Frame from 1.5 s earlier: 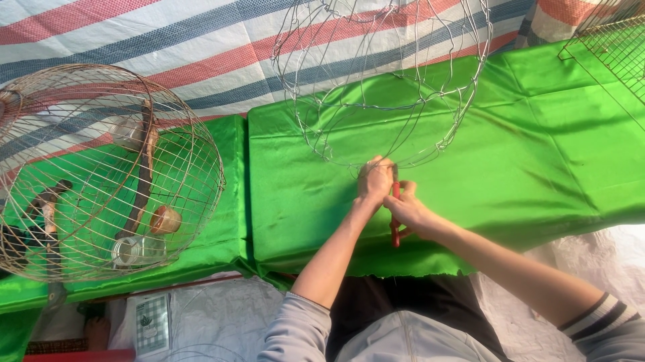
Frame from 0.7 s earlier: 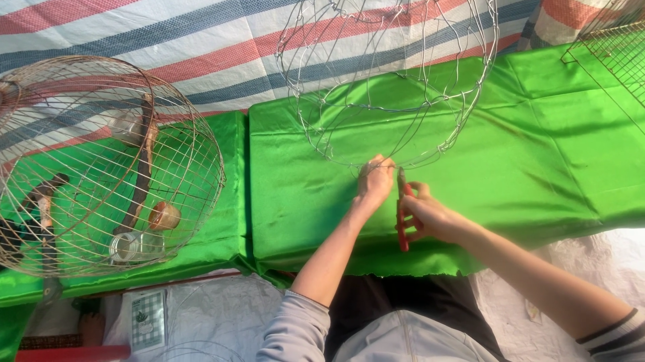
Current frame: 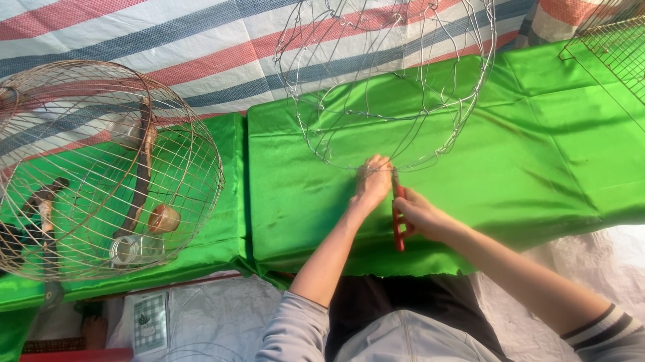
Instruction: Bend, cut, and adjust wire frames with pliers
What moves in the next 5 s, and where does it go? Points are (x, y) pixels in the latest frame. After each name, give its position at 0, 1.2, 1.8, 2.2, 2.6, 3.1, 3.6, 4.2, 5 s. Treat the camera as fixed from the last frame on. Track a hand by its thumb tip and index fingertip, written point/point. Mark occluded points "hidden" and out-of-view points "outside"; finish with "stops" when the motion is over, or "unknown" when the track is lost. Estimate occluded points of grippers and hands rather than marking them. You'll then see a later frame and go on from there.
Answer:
red-handled pliers: (398, 205) (399, 211) (418, 189) (423, 189) (430, 191) (447, 205) (448, 190) (443, 180) (444, 180)
silver wire cage frame: (385, 70) (386, 80) (391, 79) (397, 83) (395, 85) (395, 80) (393, 54) (399, 50) (399, 56)
left hand: (386, 172)/(389, 175) (385, 178)/(387, 180) (383, 184)/(388, 174) (384, 181)/(387, 181) (350, 198)/(344, 190) (391, 178)/(377, 190) (431, 138)/(418, 157) (454, 122)/(442, 144) (455, 127)/(445, 149)
right hand: (392, 207)/(394, 194) (397, 211)/(396, 195) (437, 206)/(420, 190) (440, 204)/(432, 197) (451, 205)/(445, 205) (455, 207)/(440, 204) (446, 197)/(447, 181) (442, 184)/(447, 162) (442, 178)/(447, 163)

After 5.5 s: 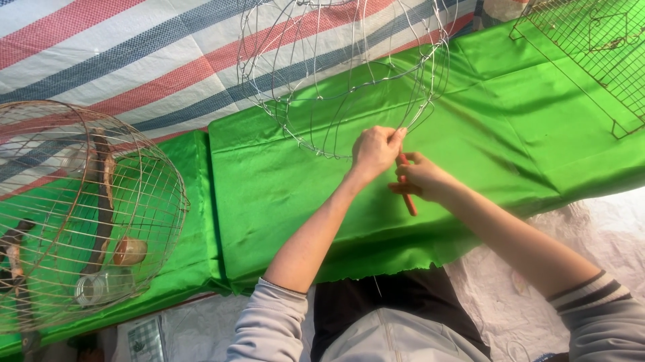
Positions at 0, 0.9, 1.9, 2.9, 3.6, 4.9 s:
right hand: (398, 175)/(406, 158) (399, 178)/(409, 161) (396, 177)/(391, 174) stops

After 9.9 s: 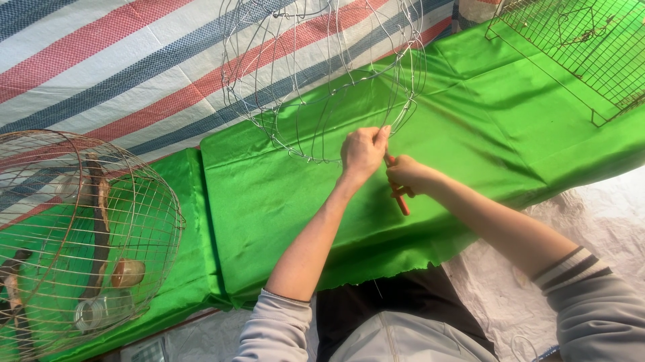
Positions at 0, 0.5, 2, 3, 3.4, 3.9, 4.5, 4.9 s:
left hand: (388, 129)/(384, 151) (388, 127)/(383, 150) (381, 117)/(378, 143) (384, 123)/(379, 145) stops

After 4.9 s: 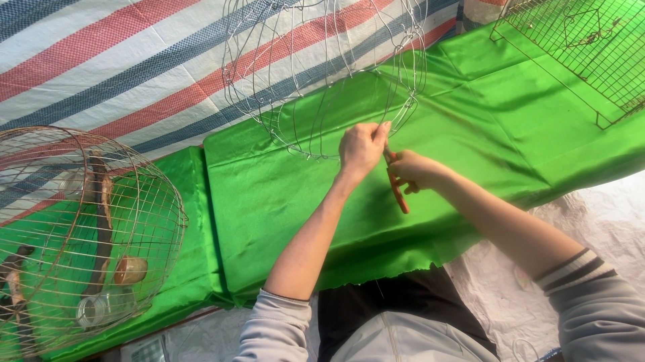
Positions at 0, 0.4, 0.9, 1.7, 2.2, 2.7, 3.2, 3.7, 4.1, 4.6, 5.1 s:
red-handled pliers: (393, 174) (392, 174) (394, 176) (395, 181) (435, 185) (424, 154) (437, 163) (435, 165) (440, 158) (419, 184) (409, 186)
silver wire cage frame: (324, 61) (324, 62) (326, 64) (326, 67) (334, 79) (332, 75) (340, 81) (344, 78) (336, 80) (334, 79) (335, 74)
left hand: (388, 124)/(384, 148) (389, 126)/(385, 149) (390, 129)/(385, 151) (388, 134)/(385, 155) (394, 150)/(389, 170) (387, 159)/(388, 153) (389, 160)/(391, 157) (392, 157)/(392, 156) (393, 153)/(398, 152) (388, 138)/(394, 144) (390, 127)/(394, 135)
right hand: (393, 175)/(391, 172) (392, 176)/(390, 172) (393, 176)/(391, 175) (392, 178)/(390, 178) (433, 187)/(428, 183) (423, 158)/(415, 147) (432, 169)/(422, 156) (435, 166)/(427, 154) (443, 161)/(433, 148) (429, 186)/(420, 172) (413, 188)/(409, 176)

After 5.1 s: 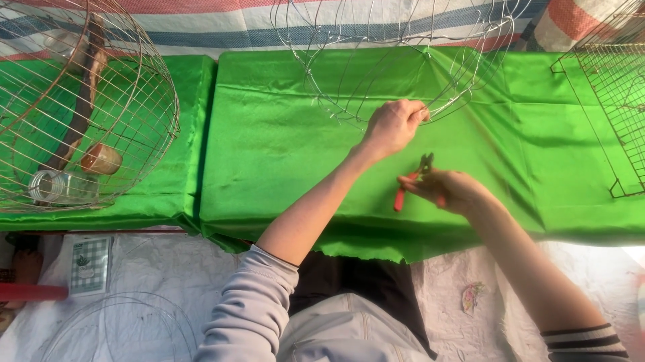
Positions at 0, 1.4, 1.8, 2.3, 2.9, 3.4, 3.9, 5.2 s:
red-handled pliers: (417, 181) (420, 171) stops
right hand: (422, 184)/(420, 172) (417, 174)/(414, 171) (419, 167)/(414, 166) (417, 165)/(415, 164) (419, 163)/(418, 160) (415, 166)/(411, 163) (417, 166)/(414, 166) (421, 165)/(417, 167)

